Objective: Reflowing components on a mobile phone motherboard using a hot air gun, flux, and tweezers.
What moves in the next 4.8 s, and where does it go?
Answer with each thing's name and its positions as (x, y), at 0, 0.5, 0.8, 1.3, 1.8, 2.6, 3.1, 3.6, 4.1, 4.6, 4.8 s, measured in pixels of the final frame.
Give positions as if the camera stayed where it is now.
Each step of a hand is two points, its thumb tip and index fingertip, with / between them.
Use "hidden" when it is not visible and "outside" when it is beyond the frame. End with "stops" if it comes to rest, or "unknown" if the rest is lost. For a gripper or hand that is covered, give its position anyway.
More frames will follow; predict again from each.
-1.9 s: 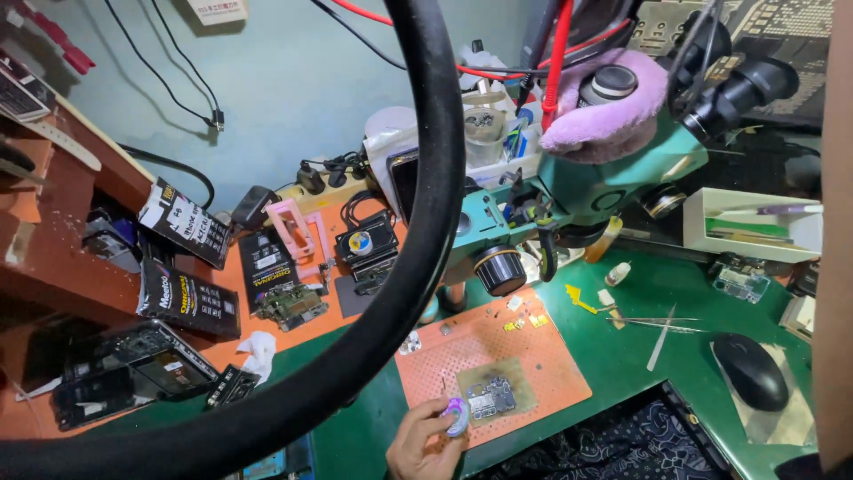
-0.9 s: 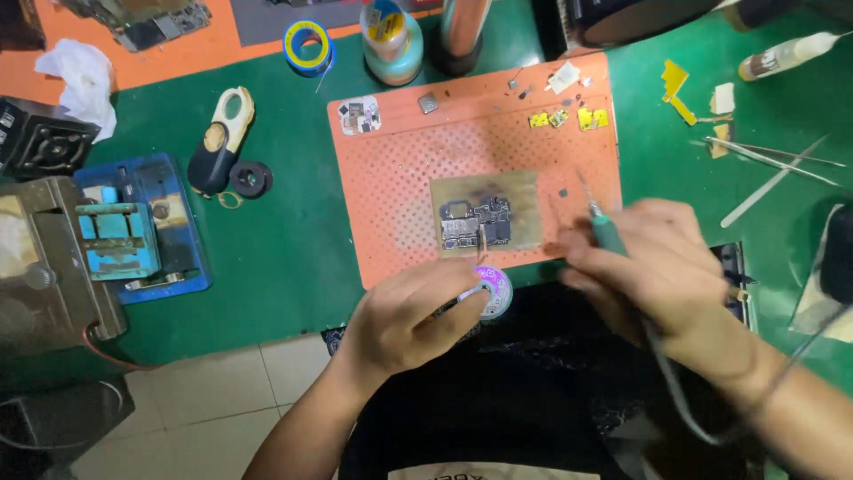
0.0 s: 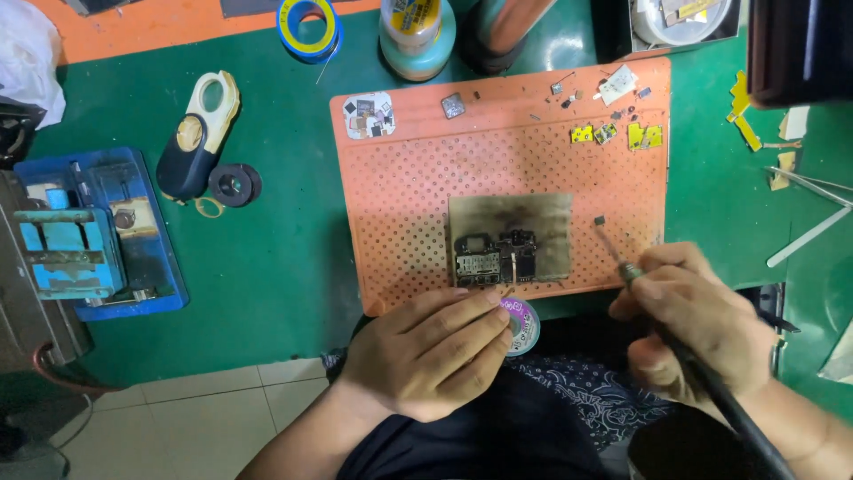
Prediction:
soldering iron with green grip: (658, 320) (597, 327) (590, 322) stops
right hand: (645, 349)/(635, 286) (567, 323)/(574, 299) (557, 318)/(560, 297) (554, 318)/(552, 298) stops

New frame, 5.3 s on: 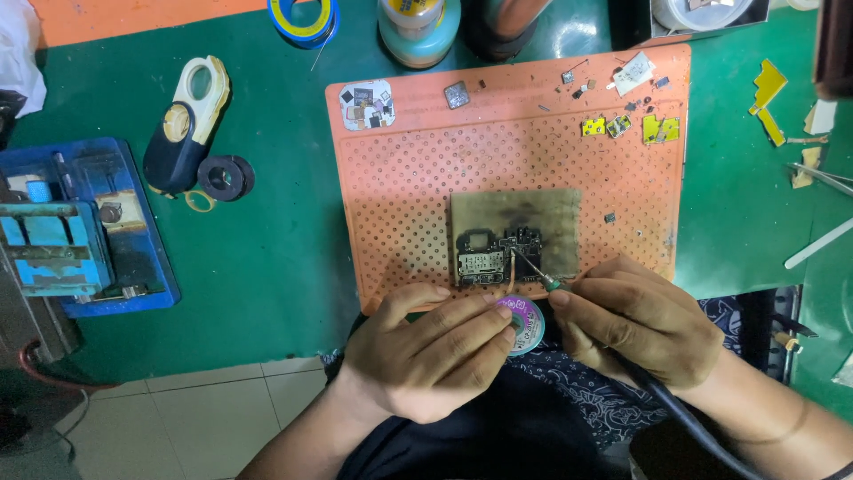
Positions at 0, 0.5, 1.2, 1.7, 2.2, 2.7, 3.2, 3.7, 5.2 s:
purple and teal desoldering wick spool: (518, 325) (520, 325) (521, 327) (520, 325) (522, 329) (520, 326) (518, 328) (518, 330) (477, 336)
soldering iron with green grip: (594, 325) (596, 326) (598, 328) (597, 326) (600, 330) (598, 327) (596, 327) (596, 329) (576, 272)
black phone motherboard: (498, 257) (498, 257) (498, 257) (498, 257) (498, 257) (498, 257) (498, 257) (498, 257) (489, 241)
left hand: (510, 343)/(508, 341) (510, 344)/(511, 339) (509, 345)/(510, 341) (512, 342)/(510, 340) (513, 344)/(510, 344) (511, 345)/(511, 344) (511, 345)/(509, 344) (509, 348)/(509, 345) (480, 344)/(464, 352)
right hand: (558, 321)/(554, 300) (560, 319)/(556, 299) (562, 320)/(557, 301) (561, 318)/(557, 298) (562, 321)/(558, 302) (561, 318)/(557, 299) (558, 320)/(554, 299) (558, 320)/(553, 299) (527, 291)/(548, 254)

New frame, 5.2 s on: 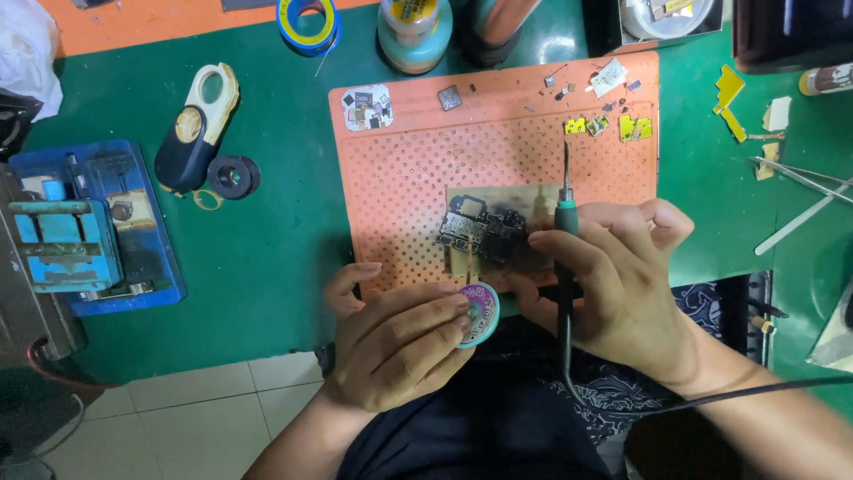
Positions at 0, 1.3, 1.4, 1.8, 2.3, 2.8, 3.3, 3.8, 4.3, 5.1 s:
purple and teal desoldering wick spool: (476, 315) (518, 316) stops
soldering iron with green grip: (565, 256) (602, 311) (601, 315) (592, 315) (590, 313) stops
black phone motherboard: (484, 231) (503, 233) stops
left hand: (478, 324)/(464, 328) (510, 341)/(509, 337) (508, 339)/(511, 333) (509, 335)/(510, 330) stops
right hand: (520, 277)/(539, 240) (580, 316)/(583, 282) (576, 314)/(582, 284) (563, 313)/(560, 285) (564, 310)/(556, 280) stops

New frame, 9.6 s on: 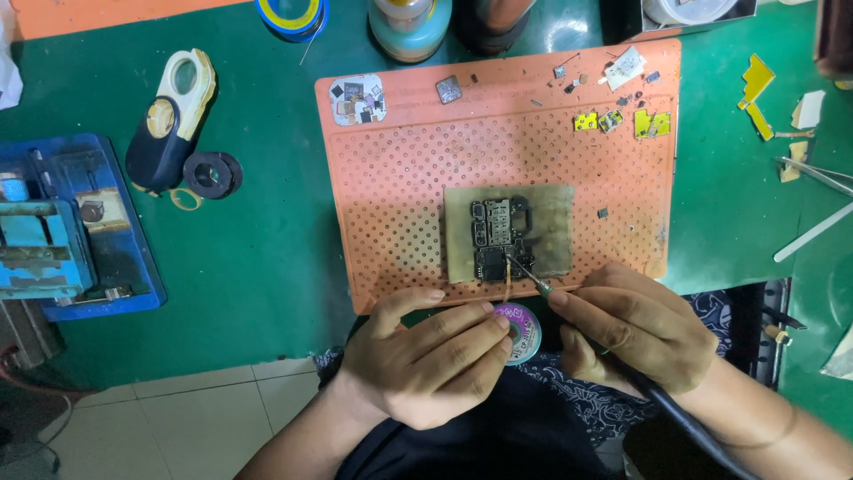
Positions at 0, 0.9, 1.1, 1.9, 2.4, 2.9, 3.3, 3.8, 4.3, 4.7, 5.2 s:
purple and teal desoldering wick spool: (514, 333) (470, 337) (497, 355) (516, 328) stops
soldering iron with green grip: (589, 333) (594, 237) (582, 243) (603, 332) (595, 329) stops
black phone motherboard: (503, 239) (519, 250) stops
left hand: (503, 349)/(503, 351) (479, 347)/(454, 358) (493, 367)/(482, 374) (504, 348)/(507, 348) (505, 343)/(505, 346) (502, 345)/(505, 346) (502, 346)/(505, 346) (504, 347)/(506, 345) (503, 343)/(503, 346) stops
right hand: (566, 328)/(556, 298) (508, 311)/(557, 236) (530, 272)/(553, 244) (573, 327)/(573, 303) (565, 324)/(558, 300) (565, 322)/(556, 300) stops

